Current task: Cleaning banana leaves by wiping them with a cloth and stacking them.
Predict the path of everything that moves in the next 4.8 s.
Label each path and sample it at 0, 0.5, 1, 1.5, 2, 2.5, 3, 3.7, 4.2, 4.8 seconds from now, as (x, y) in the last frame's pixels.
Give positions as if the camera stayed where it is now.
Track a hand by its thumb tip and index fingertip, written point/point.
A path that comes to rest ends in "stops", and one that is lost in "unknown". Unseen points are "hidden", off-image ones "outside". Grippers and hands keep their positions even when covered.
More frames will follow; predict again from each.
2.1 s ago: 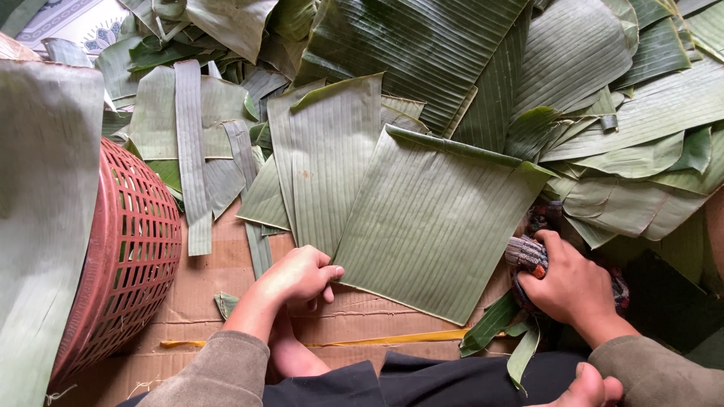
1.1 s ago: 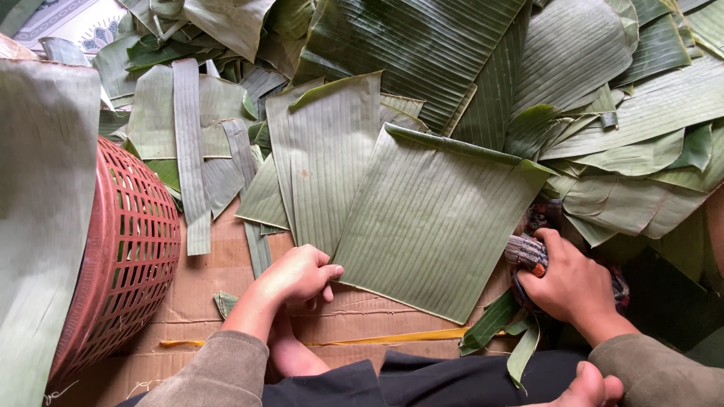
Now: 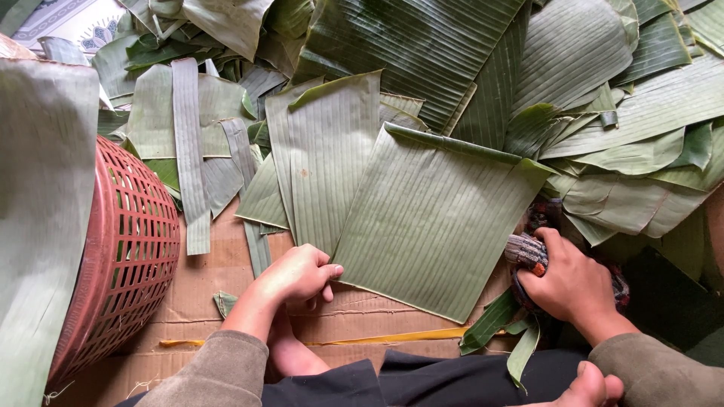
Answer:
left hand: (340, 268)/(326, 288) (342, 267)/(328, 287) (333, 241)/(326, 285) (348, 257)/(327, 278) (355, 266)/(332, 281) (340, 258)/(323, 278) (347, 274)/(312, 277) (345, 278)/(315, 284) (336, 272)/(317, 278) (337, 272)/(319, 280)

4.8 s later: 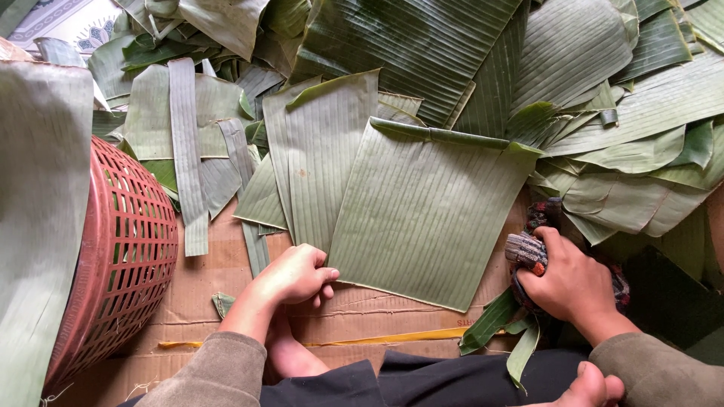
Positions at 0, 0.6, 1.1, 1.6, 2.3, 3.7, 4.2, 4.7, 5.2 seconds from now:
square banana leaf piece with a curled edge: (429, 213) (429, 208) (428, 208) (422, 209) (409, 216) (409, 216) (438, 220) (438, 219) (441, 215)
left hand: (336, 272)/(318, 281) (331, 266)/(318, 276) (332, 262)/(318, 279) (323, 260)/(310, 274) (276, 311)/(273, 314) (278, 315)/(269, 314) (332, 261)/(327, 248) (344, 273)/(333, 283) (351, 269)/(334, 278)

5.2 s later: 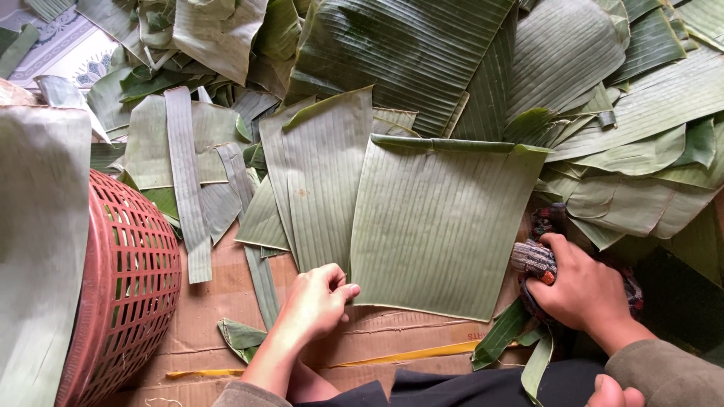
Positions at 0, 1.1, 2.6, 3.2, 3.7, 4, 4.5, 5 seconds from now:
square banana leaf piece with a curled edge: (443, 225) (445, 216) (431, 204) (430, 205) (432, 210) stops
left hand: (356, 287)/(339, 297) (359, 283)/(352, 307) (366, 286)/(352, 316) (357, 290)/(346, 313) (365, 288)/(345, 313) (370, 289)/(345, 314) (364, 292)/(347, 330) (366, 294)/(348, 332)

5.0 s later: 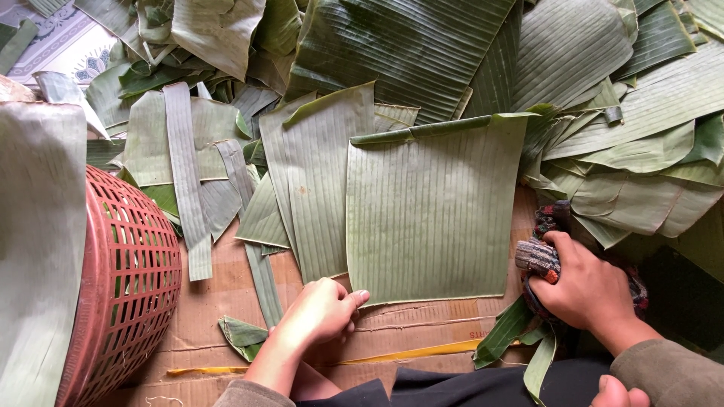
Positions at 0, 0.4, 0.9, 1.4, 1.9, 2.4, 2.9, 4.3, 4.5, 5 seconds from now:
square banana leaf piece with a curled edge: (433, 210) (436, 209) (437, 208) (438, 201) (433, 203) (435, 202) (437, 198) (443, 187) stops
left hand: (368, 291)/(350, 329) (367, 295)/(344, 322) (367, 290)/(345, 319) (357, 289)/(348, 315) (368, 295)/(352, 328) (364, 287)/(353, 318) (363, 281)/(354, 315) (371, 278)/(365, 301) (377, 276)/(365, 296) (385, 271)/(371, 288)

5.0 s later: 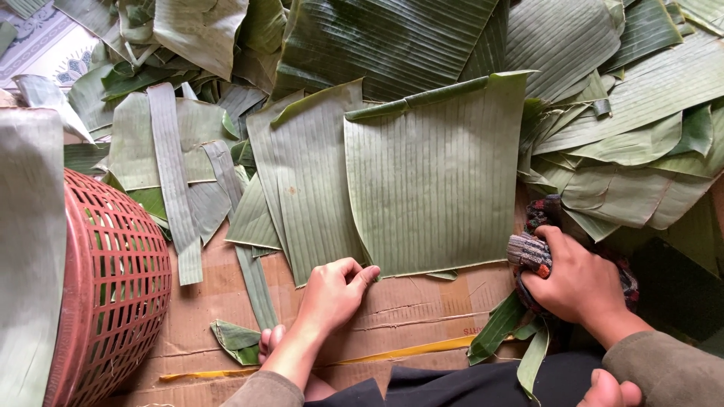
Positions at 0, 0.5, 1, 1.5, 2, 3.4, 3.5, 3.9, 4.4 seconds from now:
square banana leaf piece with a curled edge: (434, 179) (429, 182) (426, 171) (436, 172) (447, 190) (440, 190) stops
left hand: (377, 269)/(364, 287) (374, 269)/(352, 285) (365, 254)/(347, 280) (356, 250)/(366, 273) (377, 267)/(358, 282) (375, 274)/(362, 291) (380, 275)/(362, 292) (374, 266)/(366, 292) (367, 271)/(359, 293)

